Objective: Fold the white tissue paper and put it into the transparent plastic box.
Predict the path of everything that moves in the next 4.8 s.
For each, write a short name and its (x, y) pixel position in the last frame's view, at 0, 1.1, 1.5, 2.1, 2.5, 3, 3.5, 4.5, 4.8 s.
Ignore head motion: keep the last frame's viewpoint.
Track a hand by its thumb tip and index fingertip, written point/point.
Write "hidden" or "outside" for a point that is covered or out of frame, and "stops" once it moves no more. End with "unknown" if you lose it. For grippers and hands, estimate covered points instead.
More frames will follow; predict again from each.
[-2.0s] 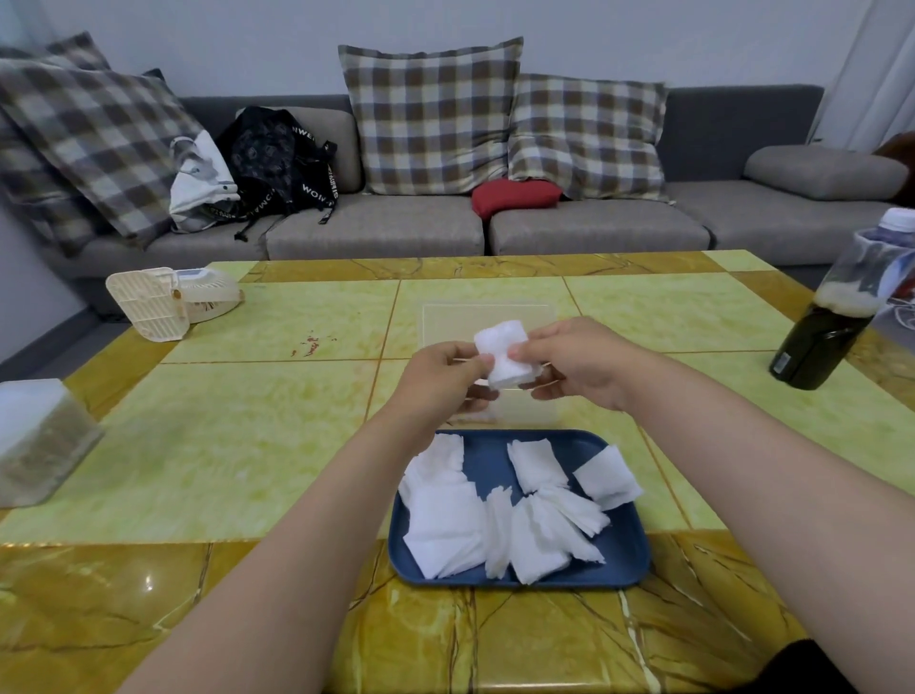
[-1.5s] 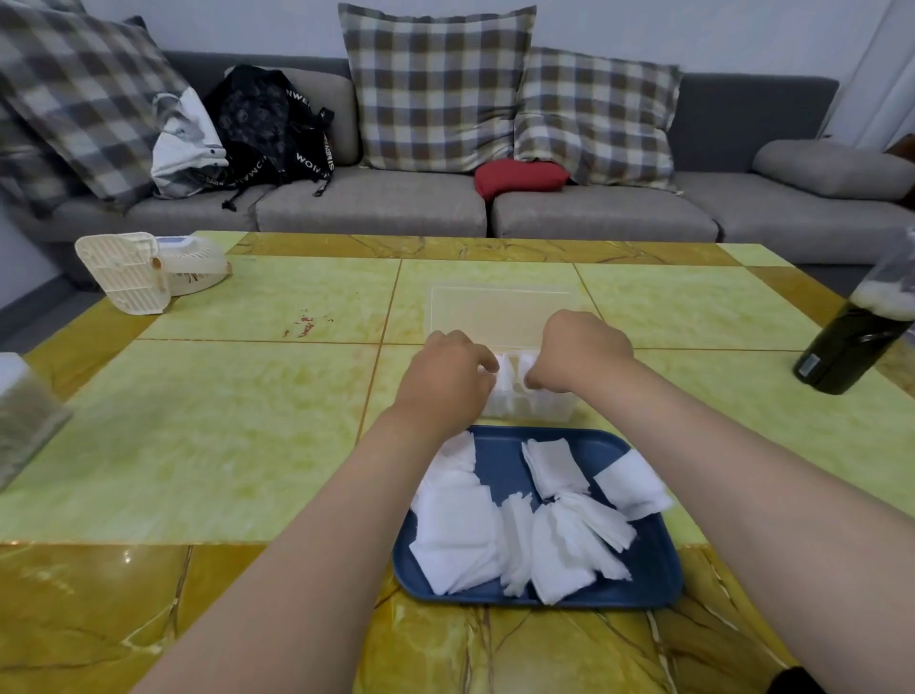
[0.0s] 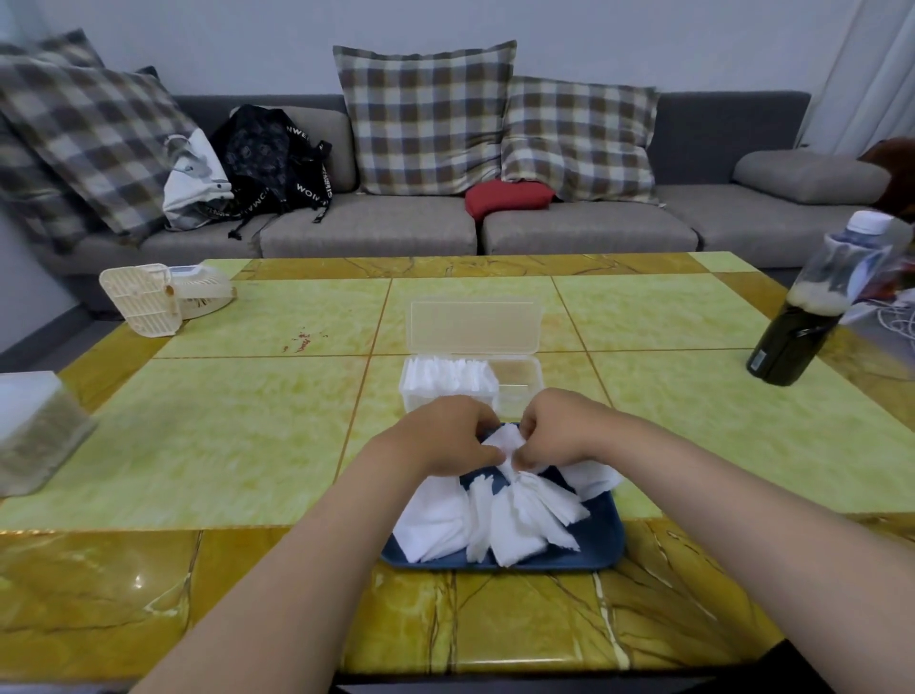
folded white tissue: (508, 445) (493, 367) (515, 358) (490, 381) hidden hidden hidden hidden hidden
folded white tissue: (592, 478) (592, 478) (592, 478) (592, 478) (592, 478) (586, 471) (536, 408) (489, 396) (475, 393)
left hand: (503, 453)/(490, 448) (484, 370)/(480, 362) (482, 374)/(490, 361) (477, 382)/(481, 355) (489, 384)/(491, 360) (537, 447)/(536, 440) (534, 412)/(520, 423) (483, 390)/(477, 404) (470, 406)/(472, 397)
right hand: (519, 463)/(539, 450) (498, 370)/(498, 367) (536, 357)/(547, 357) (524, 370)/(517, 386) (524, 358)/(519, 369) (599, 487)/(572, 450) (537, 433)/(538, 411) (499, 394)/(494, 389) (505, 401)/(499, 388)

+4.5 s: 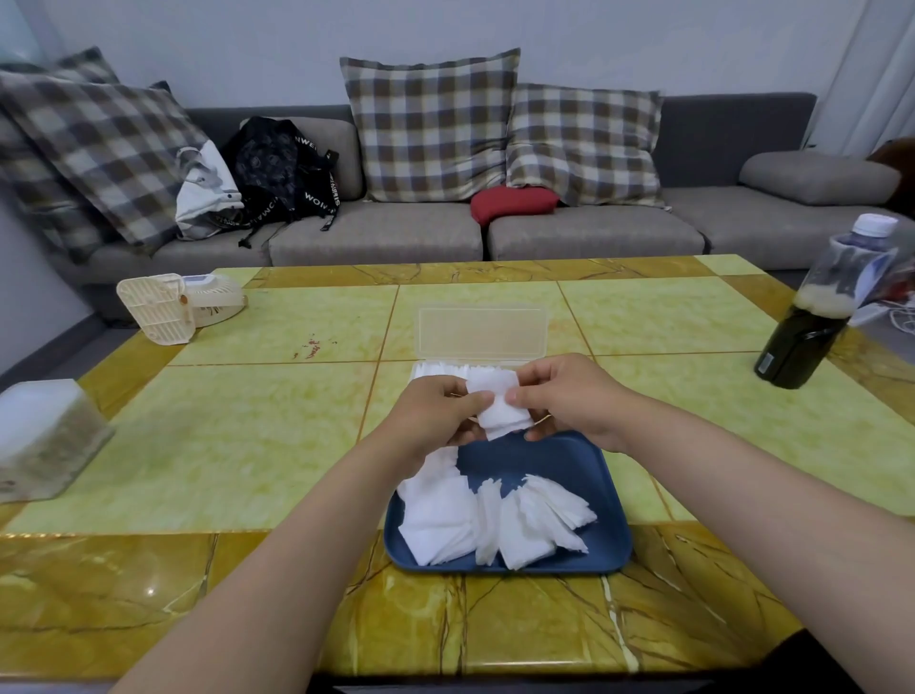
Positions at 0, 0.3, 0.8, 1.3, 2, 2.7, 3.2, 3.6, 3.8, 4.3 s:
folded white tissue: (496, 401) (483, 398) (484, 415) (466, 389) (458, 381) (460, 385) (485, 385) (495, 389) (504, 381) (506, 388)
folded white tissue: (562, 501) (562, 501) (559, 498) (538, 444) (526, 421) (512, 368) (491, 376) (498, 386) (505, 379) (507, 382)
left hand: (490, 395)/(485, 408) (478, 411)/(480, 401) (472, 415)/(479, 416) (453, 392)/(459, 397) (447, 382)/(447, 397) (451, 389)/(450, 395) (467, 375)/(488, 384) (484, 383)/(492, 396) (498, 388)/(493, 384) (497, 363)/(507, 365)
right hand: (506, 398)/(501, 394) (512, 405)/(506, 393) (558, 502)/(580, 509) (537, 432)/(533, 433) (541, 397)/(534, 414) (530, 366)/(523, 364) (502, 372)/(500, 376) (495, 376)/(497, 370) (505, 373)/(504, 363) (499, 372)/(503, 360)

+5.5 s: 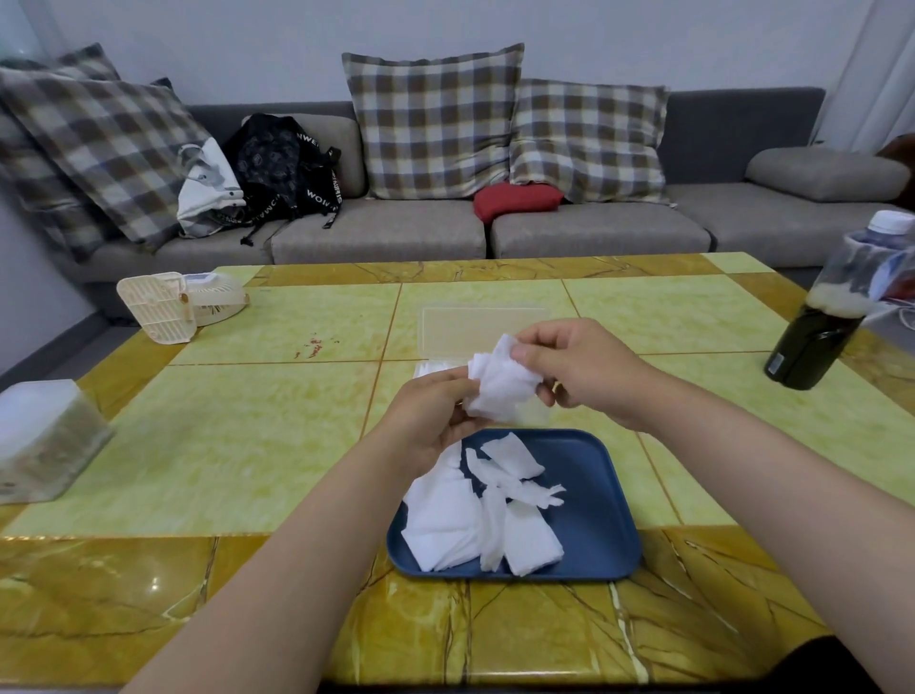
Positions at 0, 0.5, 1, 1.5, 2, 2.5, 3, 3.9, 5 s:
folded white tissue: (499, 384) (515, 388) (510, 385) (504, 369) (531, 364) (509, 384) (510, 385) hidden hidden
folded white tissue: (505, 376) (516, 384) (511, 384) (505, 369) (531, 364) (509, 384) (510, 385) hidden hidden
left hand: (479, 389)/(491, 378) (502, 369)/(520, 378) (497, 387)/(509, 384) (497, 375)/(505, 362) (511, 369)/(519, 366) (488, 377)/(501, 355) (492, 378)/(503, 364) (503, 380)/(508, 372) (503, 436)/(490, 429)
right hand: (515, 348)/(507, 361) (514, 351)/(507, 353) (534, 334)/(525, 344) (494, 366)/(500, 382) (550, 361)/(554, 367) (541, 374)/(534, 375) (535, 377)/(533, 377) (518, 392)/(516, 395) (506, 453)/(517, 448)

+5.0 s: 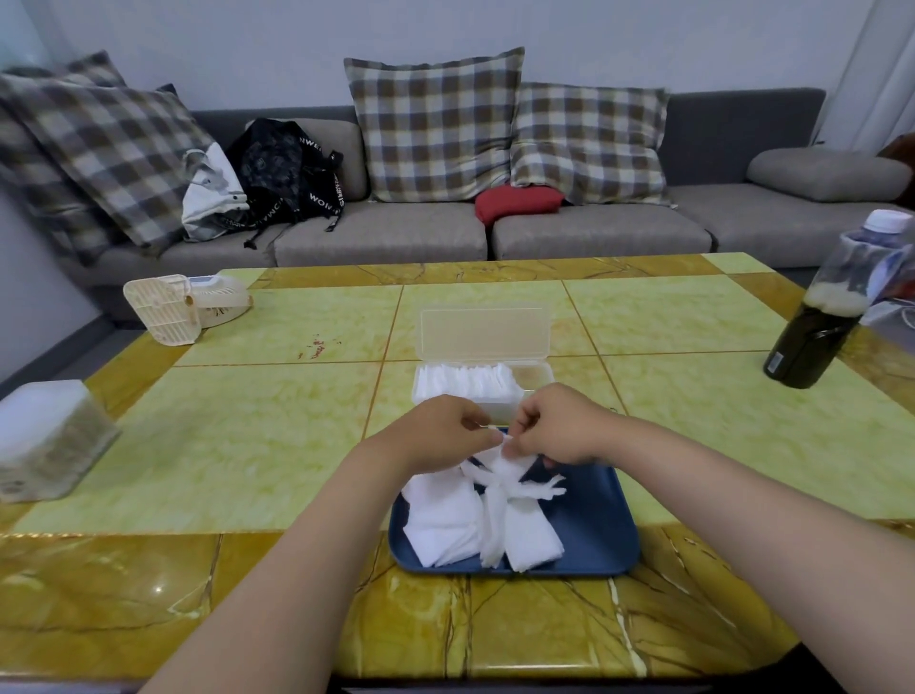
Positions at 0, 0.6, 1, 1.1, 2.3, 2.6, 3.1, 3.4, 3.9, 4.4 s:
folded white tissue: (503, 454) (450, 389) (441, 394) (437, 390) (485, 399) (498, 399) (504, 392) (503, 386) (491, 378) (497, 369)
folded white tissue: (489, 478) (489, 478) (491, 459) (492, 433) (508, 395) (510, 397) (507, 389) (509, 382) (498, 368) (498, 368)
left hand: (503, 434)/(491, 427) (437, 391)/(444, 394) (423, 393)/(431, 398) (417, 390)/(428, 396) (477, 384)/(484, 395) (487, 386)/(502, 393) (499, 404)/(503, 392) (489, 380)/(501, 382) (464, 378)/(479, 384) (492, 370)/(495, 370)
right hand: (506, 451)/(517, 446) (469, 437)/(496, 436) (510, 445)/(517, 462) (517, 421)/(524, 429) (505, 383)/(497, 370) (496, 390)/(497, 366) (525, 335)/(522, 353) (502, 377)/(514, 383) (496, 366)/(506, 366) (493, 362)/(502, 367)

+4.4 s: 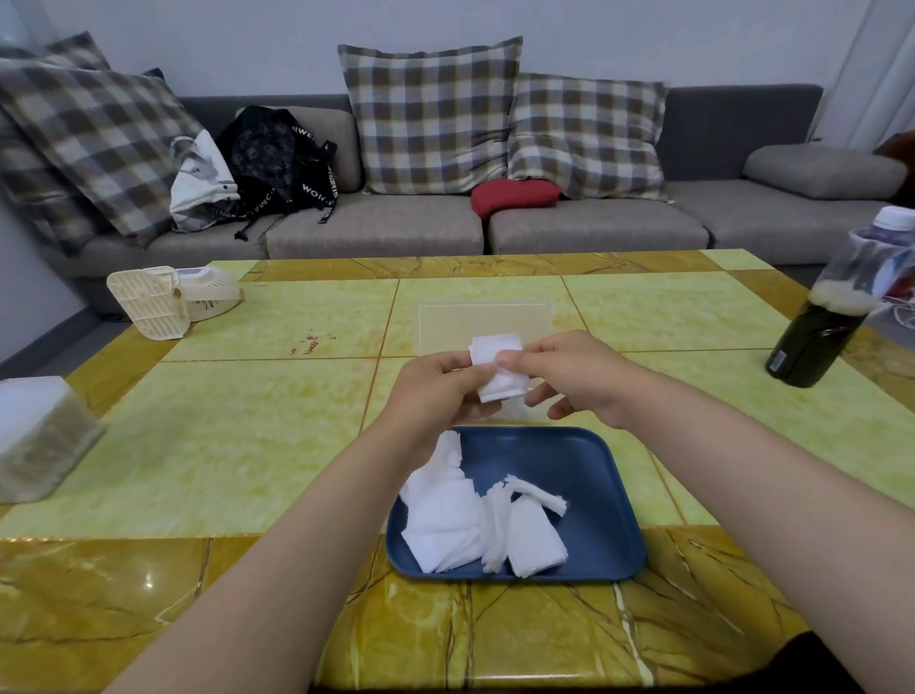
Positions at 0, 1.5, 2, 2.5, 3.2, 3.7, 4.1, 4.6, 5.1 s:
folded white tissue: (499, 368) (523, 389) hidden hidden hidden hidden hidden hidden hidden
folded white tissue: (499, 366) (523, 389) hidden hidden hidden hidden hidden hidden hidden
folded white tissue: (538, 494) (538, 494) (538, 494) (536, 492) (499, 421) (452, 402) (461, 409) (460, 411) (486, 424)
folded white tissue: (495, 528) (495, 528) (495, 528) (495, 528) (495, 528) (482, 501) (513, 422) (523, 426) (501, 416)
left hand: (494, 369)/(496, 368) (496, 371)/(508, 358) (499, 373)/(508, 369) (507, 428)/(519, 426) (488, 408)/(490, 410) (434, 389)/(441, 397) (448, 388)/(456, 394) (448, 387)/(456, 392) (495, 406)/(495, 407)
right hand: (495, 361)/(504, 365) (537, 367)/(535, 367) (543, 382)/(518, 382) (526, 506)/(518, 472) (518, 429)/(519, 439) (492, 492)/(485, 490) (520, 418)/(520, 425) (544, 411)/(536, 423) (507, 395)/(479, 373)

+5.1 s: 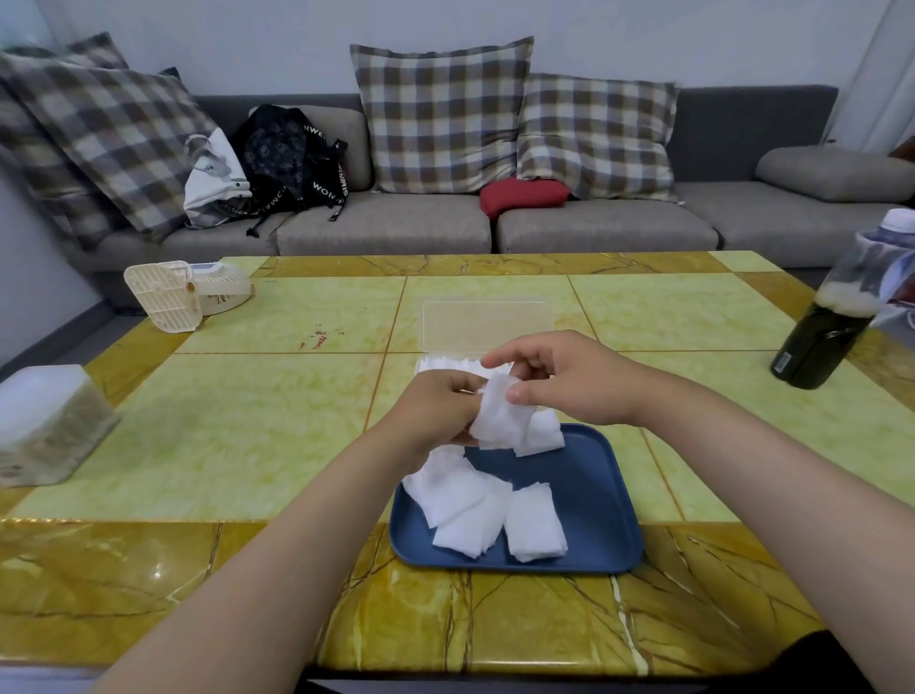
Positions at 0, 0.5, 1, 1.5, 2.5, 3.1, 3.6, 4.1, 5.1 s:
folded white tissue: (489, 418) (507, 430) (475, 402) (478, 396) (507, 383) (529, 347) (537, 363) hidden hidden
folded white tissue: (503, 411) (512, 429) (475, 402) (477, 396) (506, 383) (529, 346) (536, 362) hidden hidden
folded white tissue: (540, 434) (540, 434) (529, 436) (528, 437) (507, 381) (529, 345) (534, 361) hidden hidden
left hand: (498, 401)/(498, 401) (492, 402)/(506, 413) (470, 409)/(468, 390) (475, 397)/(477, 388) (481, 344)/(503, 372) (519, 331)/(522, 335) (514, 380)/(527, 382) (499, 368)/(512, 369) (509, 375)/(518, 371)
right hand: (510, 390)/(483, 368) (506, 406)/(479, 358) (541, 422)/(520, 423) (544, 434)/(541, 421) (491, 383)/(520, 381) (530, 349)/(528, 348) (557, 359)/(561, 353) (536, 371)/(536, 369) (545, 379)/(520, 378)

